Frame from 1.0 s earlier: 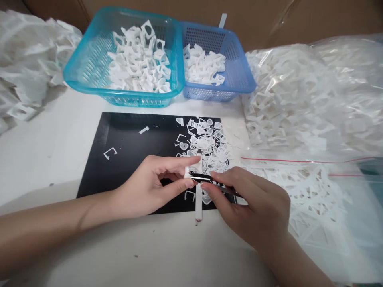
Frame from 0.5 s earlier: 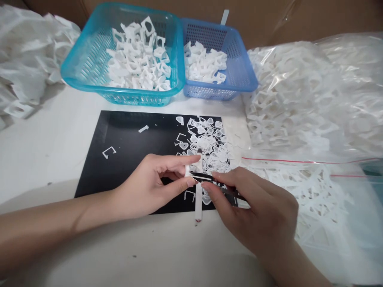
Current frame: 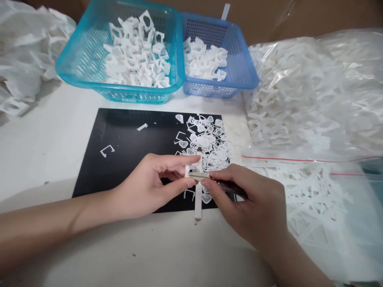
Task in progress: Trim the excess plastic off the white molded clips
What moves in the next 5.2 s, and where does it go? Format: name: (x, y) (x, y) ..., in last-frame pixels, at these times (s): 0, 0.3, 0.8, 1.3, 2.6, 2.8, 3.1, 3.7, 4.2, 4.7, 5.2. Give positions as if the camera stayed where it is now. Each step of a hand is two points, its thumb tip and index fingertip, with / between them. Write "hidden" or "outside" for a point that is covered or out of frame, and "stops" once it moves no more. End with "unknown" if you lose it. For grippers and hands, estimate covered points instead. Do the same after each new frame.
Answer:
metal thread snips with dark red handle: (215, 181) (215, 182) (217, 183) (214, 178) (215, 182) (215, 182) (216, 182) (214, 181) (213, 181) (213, 182) (232, 185)

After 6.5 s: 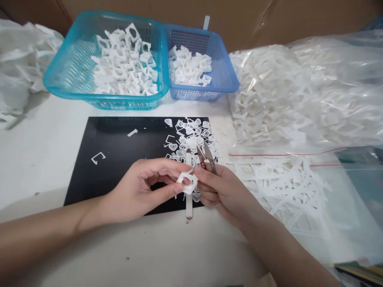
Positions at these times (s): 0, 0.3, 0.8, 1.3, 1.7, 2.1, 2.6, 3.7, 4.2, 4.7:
metal thread snips with dark red handle: (207, 162) (213, 178) (209, 181) (206, 180) (206, 179) (206, 178) (208, 179) (230, 172) (206, 166) (203, 166)
white molded clip with open center: (187, 183) (184, 180) (183, 179) (182, 179) (182, 178) (182, 178) (182, 175) (184, 176) (187, 185) (185, 187)
left hand: (183, 188)/(192, 173) (179, 188)/(188, 170) (177, 185)/(190, 165) (176, 184)/(188, 164) (176, 182)/(187, 164) (177, 182)/(187, 164) (179, 181)/(186, 164) (180, 184)/(181, 170) (183, 189)/(184, 171) (183, 188)/(185, 184)
right hand: (192, 165)/(197, 178) (202, 181)/(203, 176) (201, 179)/(208, 179) (199, 178)/(205, 178) (198, 174)/(205, 175) (198, 176)/(201, 174) (199, 177)/(205, 176) (203, 175)/(222, 178) (191, 170)/(196, 184) (187, 168)/(196, 185)

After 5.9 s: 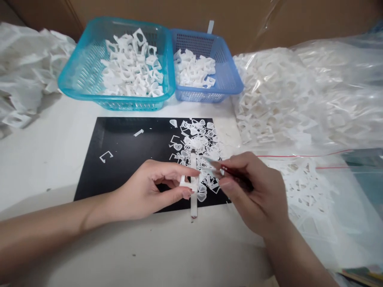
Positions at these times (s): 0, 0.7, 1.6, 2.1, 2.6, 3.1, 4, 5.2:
metal thread snips with dark red handle: (227, 171) (212, 185) (210, 184) (209, 186) (211, 184) stops
white molded clip with open center: (189, 184) (186, 179) (185, 180) (185, 181) (185, 179) stops
left hand: (188, 192)/(199, 178) (189, 187)/(198, 173) (189, 188)/(199, 172) (189, 189)/(199, 173) (188, 186)/(199, 171) stops
right hand: (216, 174)/(219, 173) (201, 185)/(211, 189) (198, 184)/(208, 190) (199, 183)/(208, 191) (201, 183)/(211, 188) (200, 184)/(210, 189) (202, 183)/(213, 189) (202, 184)/(213, 189)

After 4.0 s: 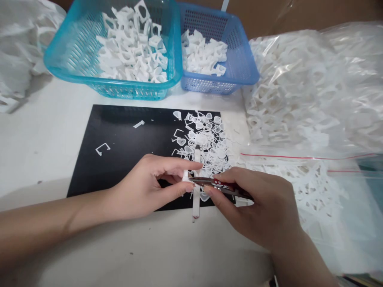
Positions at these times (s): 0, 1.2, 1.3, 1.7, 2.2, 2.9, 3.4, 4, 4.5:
metal thread snips with dark red handle: (218, 185) (219, 186) (219, 186) (216, 187) (252, 170) (256, 165) (262, 166) (271, 166) (270, 169)
white molded clip with open center: (188, 177) (188, 177) (188, 176) (187, 177) (187, 172) (190, 177) (195, 178) (195, 181) (196, 183)
left hand: (190, 186)/(203, 170) (191, 186)/(203, 168) (190, 185)/(203, 168) (189, 185)/(202, 170) (188, 181)/(199, 167) (190, 178)/(192, 170) (190, 180)/(203, 162) (194, 188)/(204, 169) (198, 197)/(207, 169)
right hand: (208, 184)/(220, 191) (208, 184)/(220, 191) (208, 185)/(220, 191) (206, 183)/(216, 193) (226, 168)/(238, 173) (199, 178)/(231, 180) (209, 175)/(235, 175) (206, 177)/(235, 175) (208, 172)/(233, 176)

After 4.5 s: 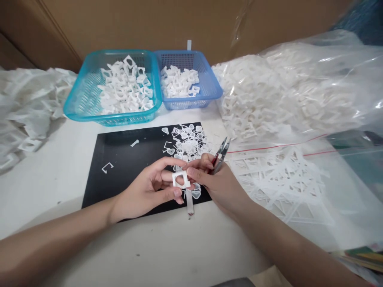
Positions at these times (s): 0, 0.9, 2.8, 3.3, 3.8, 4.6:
metal thread snips with dark red handle: (220, 157) (217, 155) hidden hidden (232, 159) hidden
long flat white stick tool: (189, 195) (189, 195) hidden (176, 143) (181, 146) (207, 131)
wide white molded sheet of clips: hidden hidden outside (149, 183) (161, 175) (158, 159)
narrow white molded strip of clips: hidden hidden outside hidden hidden (61, 167)
left hand: (183, 191)/(188, 168) (175, 172)/(183, 161) outside (142, 156)/(143, 156) unknown

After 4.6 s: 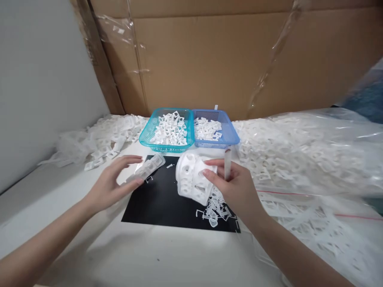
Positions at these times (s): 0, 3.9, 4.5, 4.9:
long flat white stick tool: (227, 164) (229, 160) (235, 152) (239, 158)
wide white molded sheet of clips: (194, 177) (172, 176) stops
narrow white molded strip of clips: (145, 169) (163, 164) stops
left hand: (144, 180)/(146, 163) (199, 172)/(207, 183) (200, 170)/(213, 180) (202, 172)/(210, 187)
right hand: (205, 170)/(204, 167) (227, 163)/(219, 150) (232, 159)/(238, 149) (220, 170)/(233, 158)

